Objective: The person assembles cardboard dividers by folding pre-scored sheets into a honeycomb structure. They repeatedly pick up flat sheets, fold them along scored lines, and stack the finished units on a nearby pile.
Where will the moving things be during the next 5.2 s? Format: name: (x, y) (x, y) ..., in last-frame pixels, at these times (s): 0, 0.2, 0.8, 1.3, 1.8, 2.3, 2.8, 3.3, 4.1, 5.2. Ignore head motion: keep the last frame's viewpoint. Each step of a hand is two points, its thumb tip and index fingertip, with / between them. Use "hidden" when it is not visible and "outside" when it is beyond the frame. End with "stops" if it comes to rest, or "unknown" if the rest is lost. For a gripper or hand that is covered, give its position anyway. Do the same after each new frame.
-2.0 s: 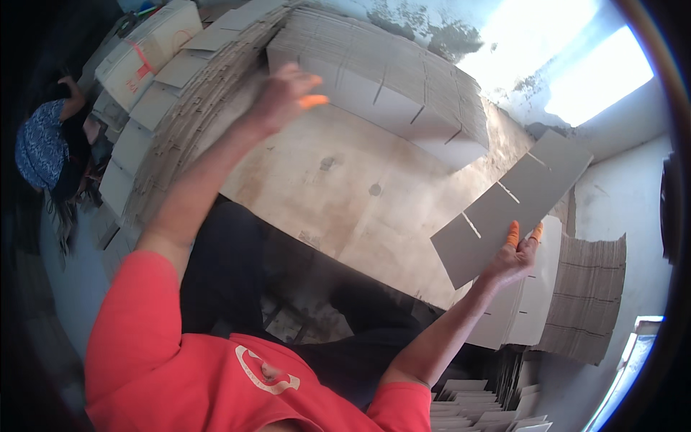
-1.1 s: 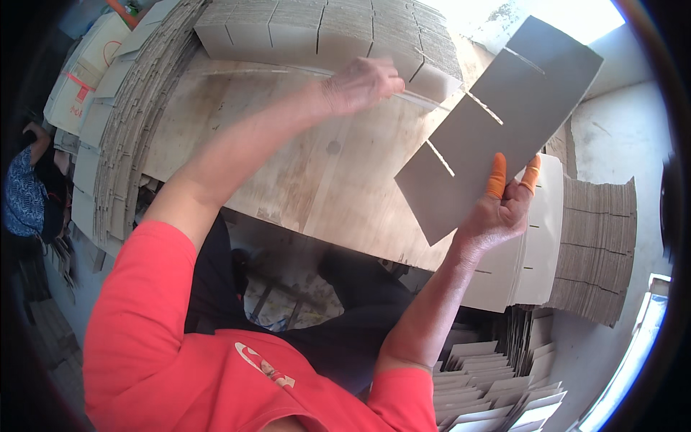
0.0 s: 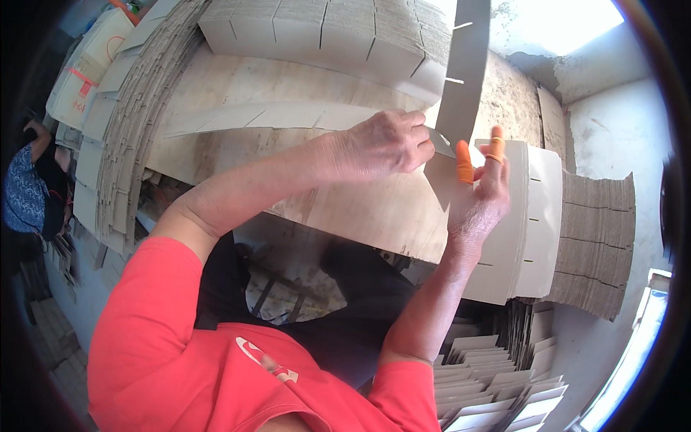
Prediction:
short slotted cardboard strip: (462, 92) (468, 92) (469, 85) (462, 78) (460, 83) (462, 100) (449, 100) (450, 99) (455, 103) (454, 106)
long slotted cardboard strip: (318, 116) (326, 117) (354, 135) (350, 139) (350, 147) (352, 150) (346, 151) (340, 158) (346, 159) (347, 159)
long slotted cardboard strip: hidden hidden (315, 35) (323, 49) (329, 63) (365, 84) (365, 102) (362, 102) (368, 105) (370, 106)
left hand: (408, 154)/(411, 150) (407, 152)/(410, 148) (386, 58)/(391, 36) (394, 57)/(392, 57) (403, 67)/(402, 68) (427, 73)/(404, 49) (389, 48)/(393, 38) (386, 47)/(385, 44) (393, 47)/(397, 41) (385, 59)/(387, 50)
right hand: (463, 155)/(497, 130) (450, 166)/(478, 130) (439, 154)/(474, 135) (431, 157)/(477, 131) (440, 162)/(469, 130) (443, 162)/(468, 138) (465, 150)/(440, 143) (440, 166)/(451, 148) (435, 171)/(463, 144) (464, 163)/(447, 151)

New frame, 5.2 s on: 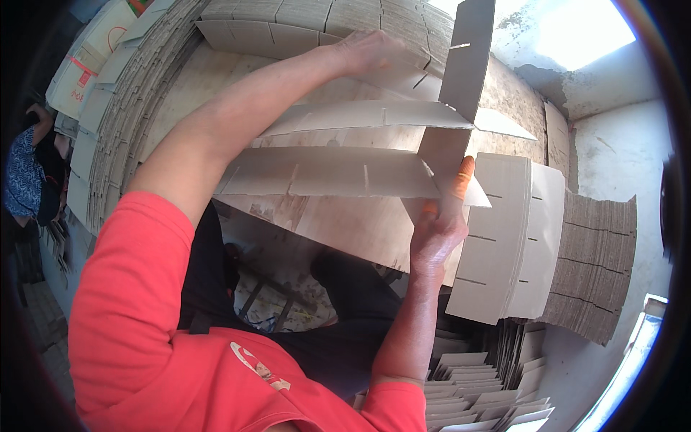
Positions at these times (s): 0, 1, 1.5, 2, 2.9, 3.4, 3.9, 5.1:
short slotted cardboard strip: (456, 119) (424, 174) (426, 218) stops
long slotted cardboard strip: (335, 172) (289, 232) (304, 242) (304, 242) (297, 189) (299, 184) (307, 178) (307, 178)
long slotted cardboard strip: (365, 113) (308, 171) (270, 139) (270, 139) (270, 139) (270, 139) (270, 139) (291, 130)
long slotted cardboard strip: (313, 42) (325, 75) (333, 98) (304, 85) (304, 85) (304, 85) (290, 78) (283, 79)
short slotted cardboard strip: hidden (497, 251) (497, 251) (499, 238) (408, 199) (387, 187) (379, 178) (371, 184)
left hand: (387, 64)/(390, 55) (400, 94)/(397, 91) (365, 101)/(377, 75) (271, 224)/(284, 173) (294, 195)/(280, 185) (296, 197)/(282, 185) (323, 114)/(323, 97) (332, 145)/(333, 135)
right hand: (463, 179)/(445, 164) (417, 242)/(439, 208) (456, 249)/(476, 224) (498, 276)/(520, 275) (446, 246)/(476, 200) (425, 226)/(445, 177) (407, 224)/(418, 181) (396, 229)/(404, 172)

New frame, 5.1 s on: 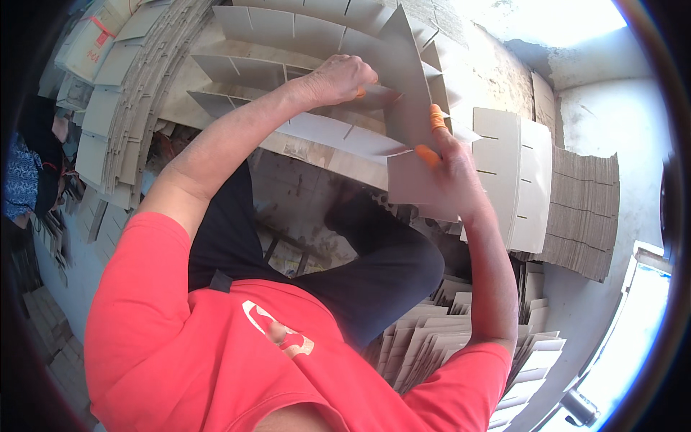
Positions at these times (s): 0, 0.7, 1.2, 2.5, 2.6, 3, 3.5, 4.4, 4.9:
long slotted cardboard strip: (318, 129) (318, 129) (318, 129) (318, 129) (318, 129) (318, 129) (336, 134) stops
long slotted cardboard strip: (318, 82) (319, 80) (340, 87) stops
long slotted cardboard strip: (322, 36) (322, 36) (318, 34) (334, 46) stops
short slotted cardboard strip: (410, 110) (405, 106) (401, 102) (401, 125) stops
short slotted cardboard strip: hidden (494, 177) (494, 177) (498, 176) (499, 178) (519, 168) (459, 100) (364, 94) (355, 98)
left hand: (361, 92)/(362, 83) (360, 88)/(359, 81) (376, 59)/(372, 48) (306, 78)/(312, 54) (303, 85)/(308, 64) (309, 103)/(308, 81) (318, 131)/(319, 121) (328, 129)/(325, 121) (329, 127)/(330, 120)
right hand: (424, 154)/(429, 108) (418, 172)/(434, 118) (416, 173)/(429, 121) (507, 214)/(518, 223) (508, 214)/(513, 228) (536, 211)/(533, 218) (484, 166)/(506, 135) (412, 146)/(416, 95) (379, 139)/(378, 115)

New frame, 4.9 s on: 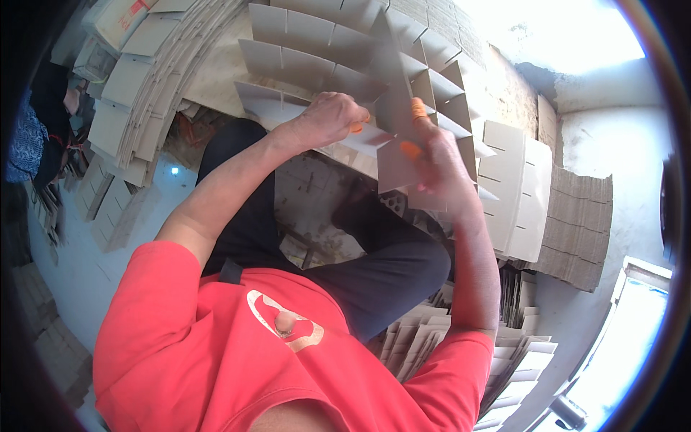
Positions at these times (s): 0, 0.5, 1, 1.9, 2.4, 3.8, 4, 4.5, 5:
long slotted cardboard strip: (362, 135) (371, 143) (368, 142) (368, 142) (348, 130) (373, 135) (373, 134) (366, 133) (366, 133)
short slotted cardboard strip: (499, 186) (499, 186) (499, 186) (569, 173) (403, 87) (351, 75) (352, 74) (353, 81) (350, 90)
left hand: (359, 127)/(360, 120) (363, 134)/(364, 127) (346, 131)/(350, 112) (326, 120)/(325, 95) (317, 114)/(315, 108) (327, 110)/(323, 103) (326, 109)/(324, 103) (330, 45)/(328, 34) (317, 28)/(325, 19)
right hand: (407, 143)/(406, 121) (394, 169)/(398, 135) (493, 219)/(520, 219) (561, 213)/(561, 213) (431, 125)/(448, 97) (375, 117)/(372, 85) (374, 115)/(371, 93) (376, 124)/(372, 109) (390, 130)/(383, 122)

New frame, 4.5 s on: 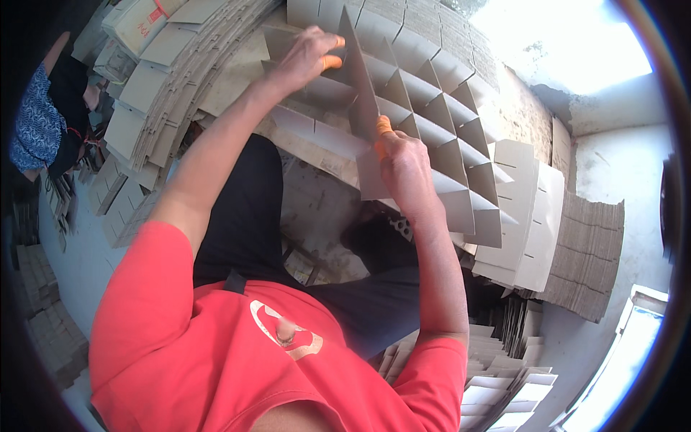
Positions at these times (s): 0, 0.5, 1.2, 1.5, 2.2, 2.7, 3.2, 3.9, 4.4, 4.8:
long slotted cardboard strip: (373, 151) (373, 151) (373, 151) (373, 151) (339, 136) (366, 148) (384, 146) (370, 136) (378, 81) (165, 47)
short slotted cardboard strip: (513, 211) (513, 211) (520, 211) (566, 211) (298, 76) (282, 83) (296, 94) hidden hidden hidden
left hand: (342, 65)/(341, 53) (331, 47)/(340, 38) (325, 57)/(334, 38) (302, 88)/(308, 64) (305, 121)/(307, 114) (305, 119)/(309, 114) (309, 120)/(311, 112) (328, 94)/(357, 54) (326, 71)/(342, 58) (170, 39)/(167, 26)
right hand: (384, 147)/(381, 132) (398, 154)/(392, 146) (513, 250)/(529, 254) (549, 248)/(556, 253) (377, 124)/(400, 80) (345, 125)/(347, 87) (337, 154)/(340, 113) (415, 119)/(441, 112) (441, 144)/(451, 129) (501, 217)/(513, 208)

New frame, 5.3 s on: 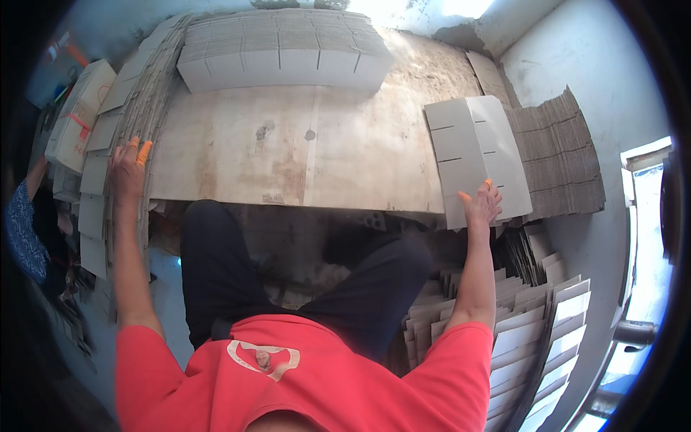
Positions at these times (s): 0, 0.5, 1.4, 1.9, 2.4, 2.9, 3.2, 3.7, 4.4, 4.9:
short slotted cardboard strip: (458, 160) (481, 142) (415, 56) (403, 59) (393, 65) (391, 61) (392, 62) (388, 65) (382, 81) (377, 83)
long slotted cardboard strip: hidden hidden (270, 64) (277, 90) (285, 102) (319, 122) (322, 126) (315, 132) (313, 141) (313, 146)
long slotted cardboard strip: hidden hidden hidden hidden hidden (272, 61) (277, 61) (292, 70) (324, 93) (321, 98)
left hand: (136, 153)/(134, 138) (206, 149)/(199, 138) (326, 55)/(327, 52) (335, 88)/(340, 85) (352, 111)/(357, 106) (338, 56)/(333, 43) (327, 55)/(327, 49) (348, 63)/(345, 64) (330, 61)/(327, 42) (326, 54)/(324, 48)
right hand: (465, 195)/(490, 182) (495, 177)/(506, 180) (419, 103)/(428, 119) (405, 105)/(429, 86) (391, 112)/(409, 82) (392, 119)/(409, 86) (391, 123)/(411, 85) (384, 115)/(403, 87) (380, 131)/(397, 93) (379, 132)/(392, 98)

